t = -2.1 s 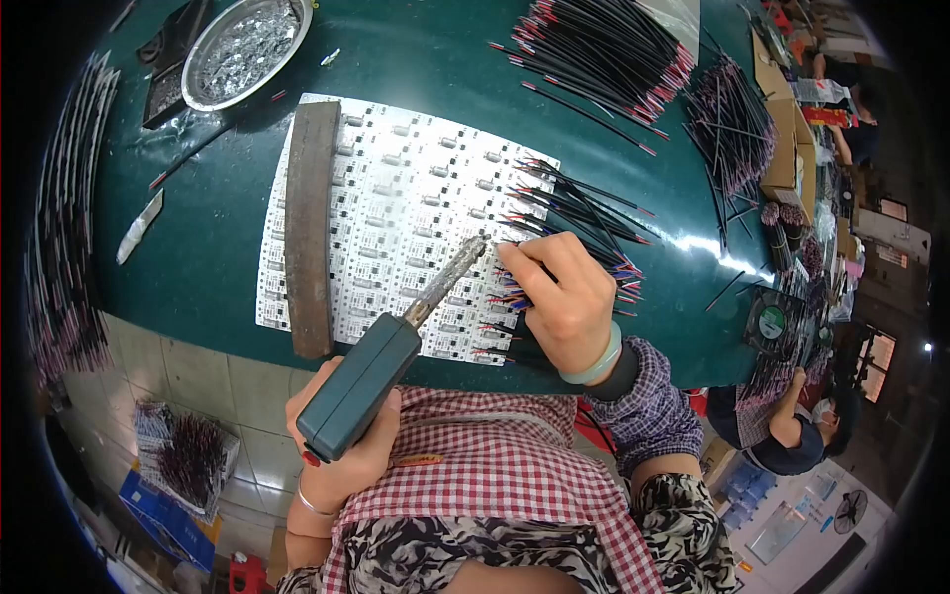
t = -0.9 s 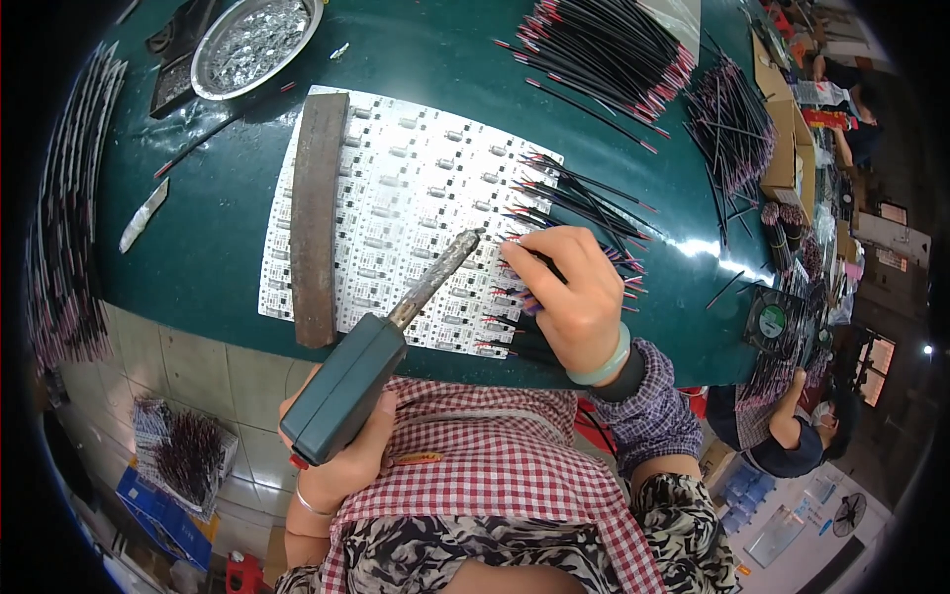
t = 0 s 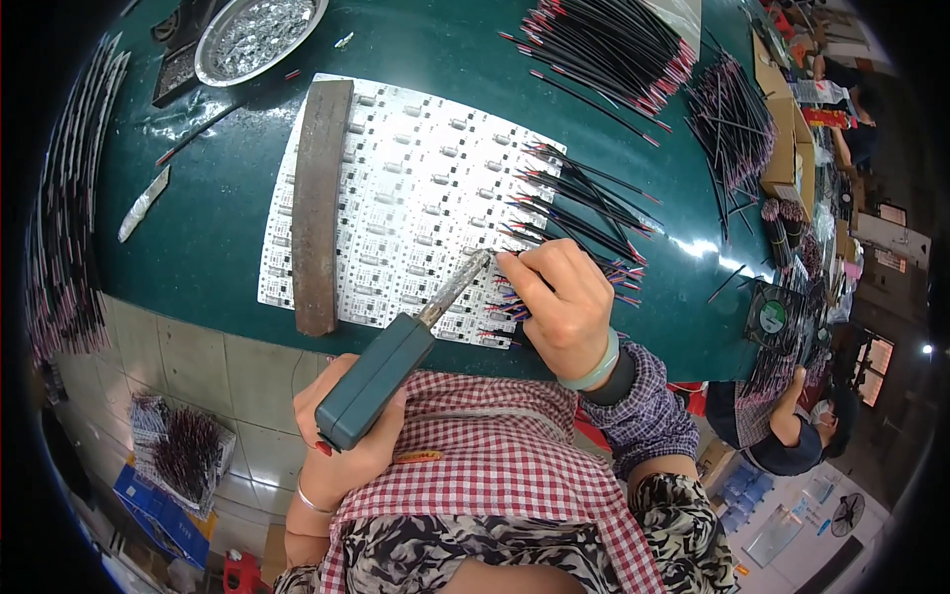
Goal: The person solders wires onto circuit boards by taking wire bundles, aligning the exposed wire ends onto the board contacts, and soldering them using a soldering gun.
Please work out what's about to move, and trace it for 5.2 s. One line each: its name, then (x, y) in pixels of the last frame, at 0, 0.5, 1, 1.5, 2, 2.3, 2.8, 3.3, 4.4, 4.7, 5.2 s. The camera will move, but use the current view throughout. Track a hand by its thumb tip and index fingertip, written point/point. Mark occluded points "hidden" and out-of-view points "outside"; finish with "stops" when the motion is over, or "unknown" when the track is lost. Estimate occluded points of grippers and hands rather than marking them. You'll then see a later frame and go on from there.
dark green soldering gun: (390, 364) (375, 374) (393, 371) (353, 377) (368, 382) (378, 383) (388, 382) (385, 388) (372, 405) (382, 404) (376, 409)
bunch of black wires with blue and red tips: (576, 290) (576, 290) (575, 291) (585, 308) (560, 323) (559, 326) (561, 327) (562, 323) (557, 338) stops
left hand: (394, 395)/(385, 378) (383, 403)/(376, 379) (393, 399)/(384, 383) (381, 410)/(368, 393) (383, 409)/(370, 389) (390, 412)/(380, 389) (390, 414)/(384, 395) (388, 415)/(382, 395) (382, 431)/(372, 410) (386, 430)/(379, 413) (384, 435)/(376, 420)
right hand: (535, 294)/(508, 254) (535, 291)/(508, 254) (528, 291)/(508, 258) (529, 297)/(520, 257) (534, 309)/(502, 275) (520, 307)/(504, 281) (520, 307)/(505, 281) (523, 303)/(505, 282) (515, 329)/(499, 300) stops

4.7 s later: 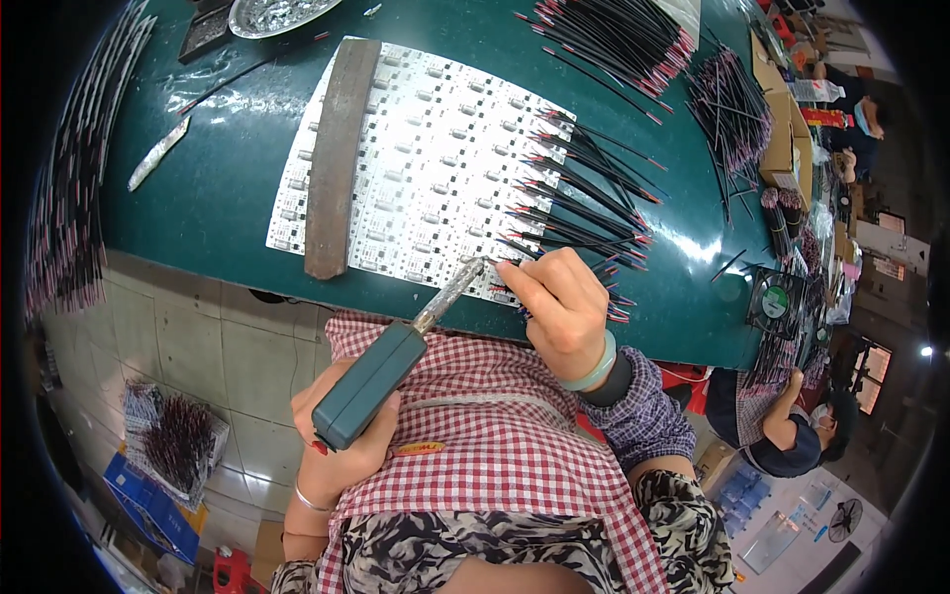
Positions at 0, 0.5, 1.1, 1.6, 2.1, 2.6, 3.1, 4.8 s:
dark green soldering gun: (384, 368) (378, 373) (382, 376) (390, 375) (358, 377) (360, 386) (382, 389) (116, 511)
bunch of black wires with blue and red tips: (567, 300) (566, 297) (570, 292) (570, 290) (585, 278) (555, 310) (552, 311) (558, 320)
left hand: (388, 398)/(381, 378) (385, 402)/(378, 384) (388, 403)/(379, 389) (389, 402)/(381, 393) (380, 407)/(372, 396) (377, 408)/(368, 394) (388, 416)/(381, 401) (91, 462)/(59, 434)
right hand: (521, 291)/(509, 266) (526, 290)/(510, 266) (540, 286)/(508, 265) (540, 283)/(507, 265) (536, 279)/(526, 256) (520, 309)/(499, 280) (516, 310)/(502, 286) (644, 246)/(644, 215)

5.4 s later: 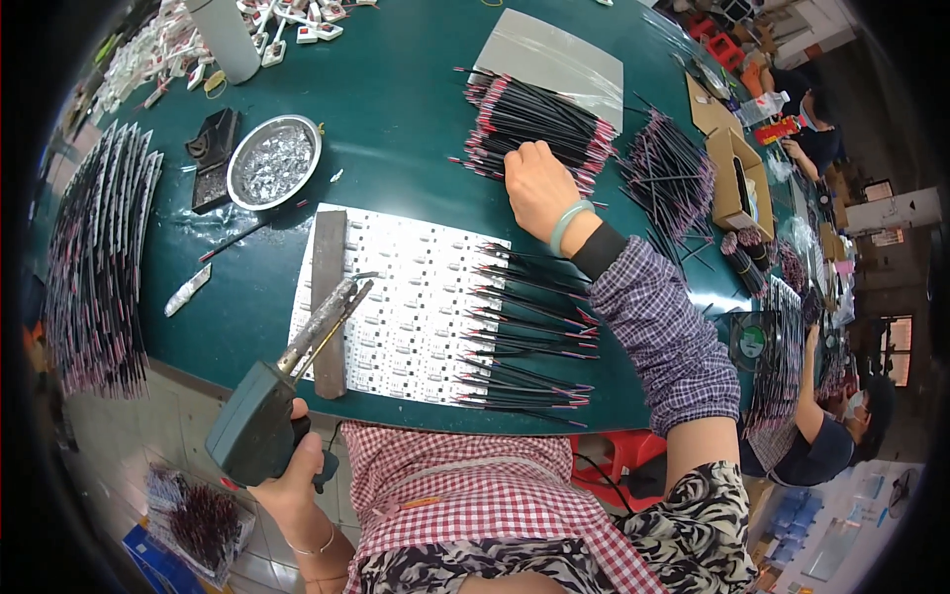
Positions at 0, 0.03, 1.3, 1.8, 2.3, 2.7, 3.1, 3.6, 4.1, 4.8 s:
dark green soldering gun: (270, 404) (266, 403) (306, 352) (342, 329) (358, 328) (376, 323) (369, 331) (380, 333) (373, 335) (377, 327)
bunch of black wires with red tips: (534, 169) (533, 168) (527, 254) (521, 263) stops
left hand: (306, 435)/(264, 389) (305, 434)/(262, 388) (341, 395)/(315, 351) (366, 370)/(342, 329) (379, 366)/(359, 332) (382, 351)/(375, 338) stops
right hand: (514, 188)/(510, 167) (516, 185)/(513, 171) (496, 249)/(475, 226) (495, 268)/(463, 230) (494, 267)/(464, 239) stops

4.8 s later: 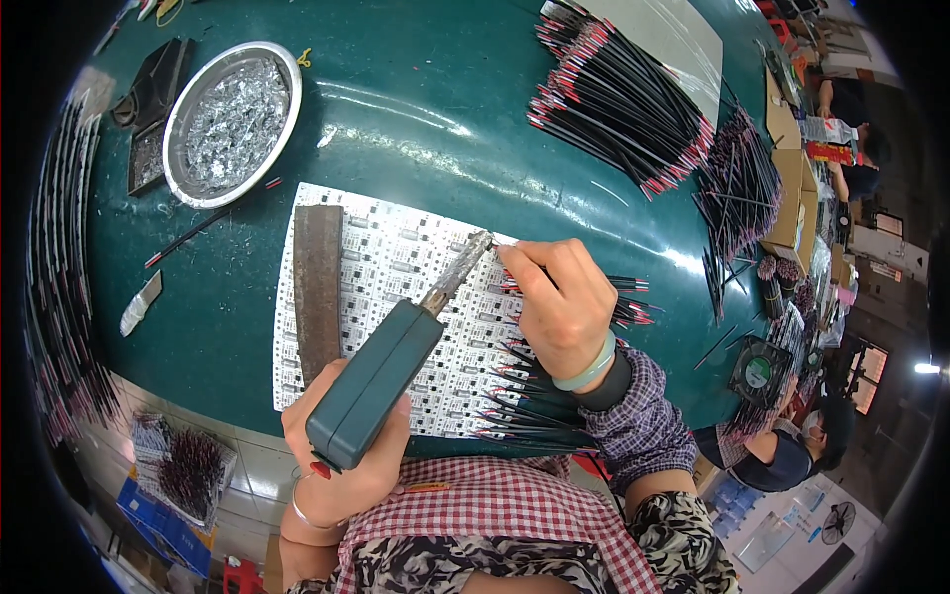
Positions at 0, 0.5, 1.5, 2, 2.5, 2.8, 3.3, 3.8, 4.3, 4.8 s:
dark green soldering gun: (392, 362) (382, 366) (356, 373) (325, 362) (382, 356) (394, 353) (398, 354) (375, 362) (349, 378) (361, 378)
bunch of black wires with red tips: (579, 297) (578, 297) (577, 298) (575, 315) (574, 305) (571, 302) (568, 300) (570, 304) (572, 307) (570, 314)
left hand: (395, 400)/(384, 387) (393, 402)/(385, 384) (384, 415)/(363, 386) (369, 427)/(327, 356) (402, 413)/(374, 361) (413, 396)/(395, 377) (410, 396)/(397, 375) (401, 408)/(384, 386) (383, 428)/(357, 385) (383, 427)/(354, 382)
right hand: (533, 274)/(510, 249) (529, 276)/(510, 249) (529, 278)/(507, 251) (540, 307)/(505, 252) (537, 286)/(508, 245) (523, 282)/(505, 250) (527, 288)/(504, 243) unknown

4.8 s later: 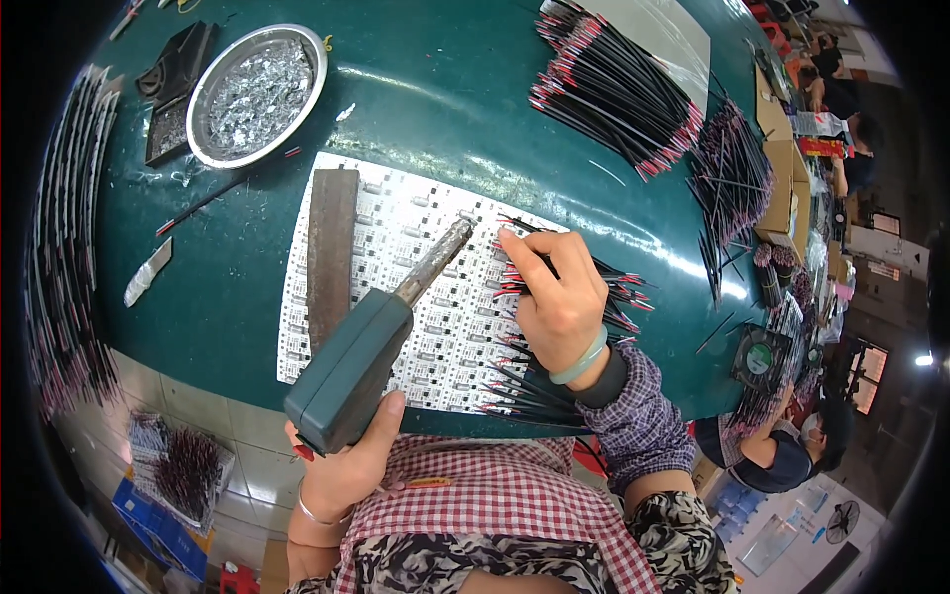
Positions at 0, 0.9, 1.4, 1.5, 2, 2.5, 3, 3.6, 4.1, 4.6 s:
dark green soldering gun: (367, 350) (390, 345) (383, 355) (384, 356) (390, 356) (393, 357) (370, 368) (377, 372) (394, 374) (380, 379)
bunch of black wires with red tips: (573, 285) (573, 285) (572, 285) (573, 285) (573, 284) (575, 280) (577, 285) (566, 315) stops
left hand: (388, 402)/(360, 354) (408, 391)/(393, 374) (403, 398)/(390, 375) (402, 398)/(389, 376) (405, 402)/(396, 384) (404, 402)/(394, 383) (392, 415)/(377, 381) (399, 423)/(378, 374) (403, 413)/(395, 397) (397, 417)/(387, 400)
right hand: (531, 273)/(510, 234) (519, 273)/(506, 245) (518, 271)/(507, 246) (520, 271)/(508, 247) (523, 270)/(507, 247) (537, 269)/(508, 247) (531, 272)/(511, 251) (534, 305)/(498, 262) (518, 299)/(499, 265) (520, 298)/(499, 267)

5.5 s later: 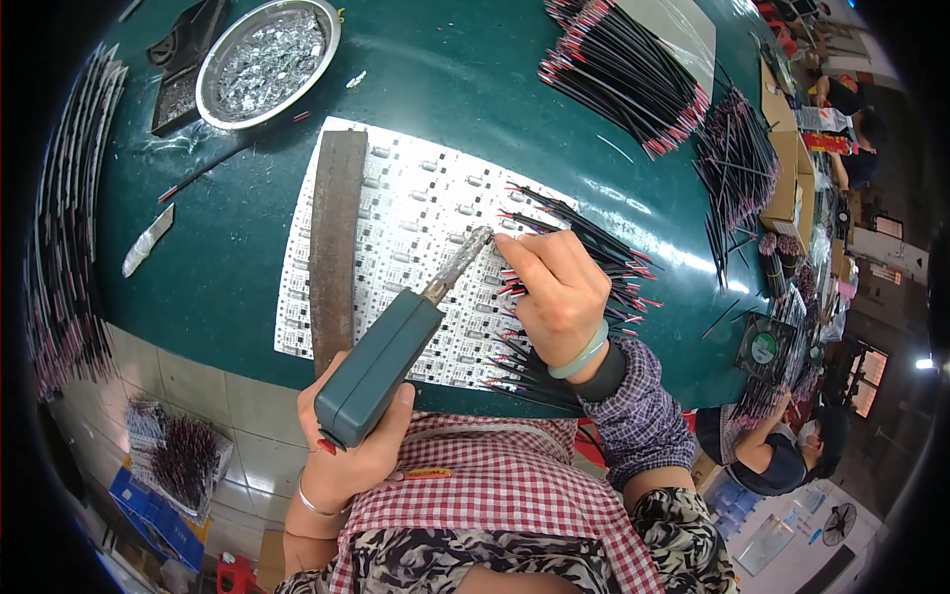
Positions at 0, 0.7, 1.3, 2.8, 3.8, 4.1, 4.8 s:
dark green soldering gun: (395, 349) (394, 353) (393, 358) (376, 369) (389, 377) (377, 383) (390, 377)
left hand: (404, 389)/(398, 373) (403, 393)/(396, 379) (401, 397)/(395, 380) (391, 405)/(381, 389) (394, 416)/(389, 395) (391, 418)/(384, 396) (398, 415)/(391, 393)
right hand: (531, 275)/(508, 238) (540, 277)/(508, 239) (543, 275)/(507, 241) (526, 297)/(499, 259) stops

